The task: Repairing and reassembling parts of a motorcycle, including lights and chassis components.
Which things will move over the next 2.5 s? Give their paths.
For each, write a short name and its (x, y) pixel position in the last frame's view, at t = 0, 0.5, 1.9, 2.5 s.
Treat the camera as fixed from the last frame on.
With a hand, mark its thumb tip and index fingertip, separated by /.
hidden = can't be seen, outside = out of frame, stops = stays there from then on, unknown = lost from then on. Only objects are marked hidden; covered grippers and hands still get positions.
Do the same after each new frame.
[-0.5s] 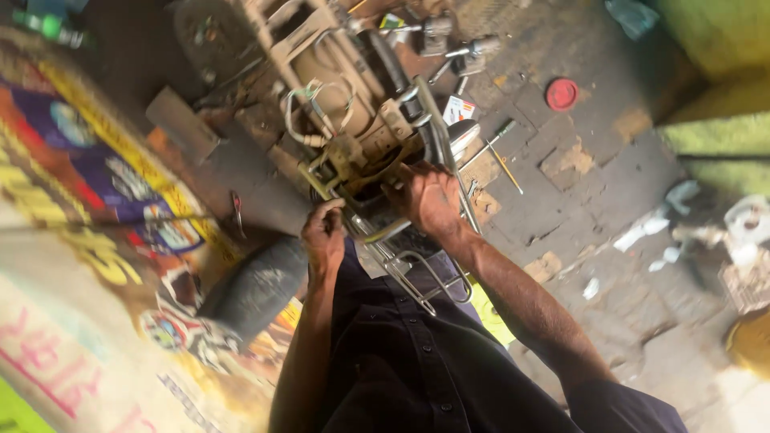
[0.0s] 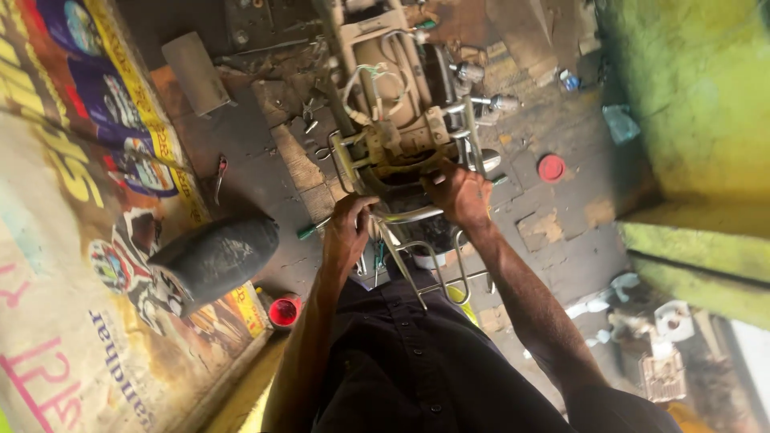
motorcycle with chrome rear rack: (391, 120) (396, 143) (392, 163) (390, 169)
left hand: (366, 209)/(373, 199) (304, 285)/(305, 277) (400, 253)/(390, 234) (406, 218)/(402, 227)
right hand: (458, 176)/(431, 167) (436, 170)/(441, 171) (406, 259)/(390, 241) (491, 243)/(485, 235)

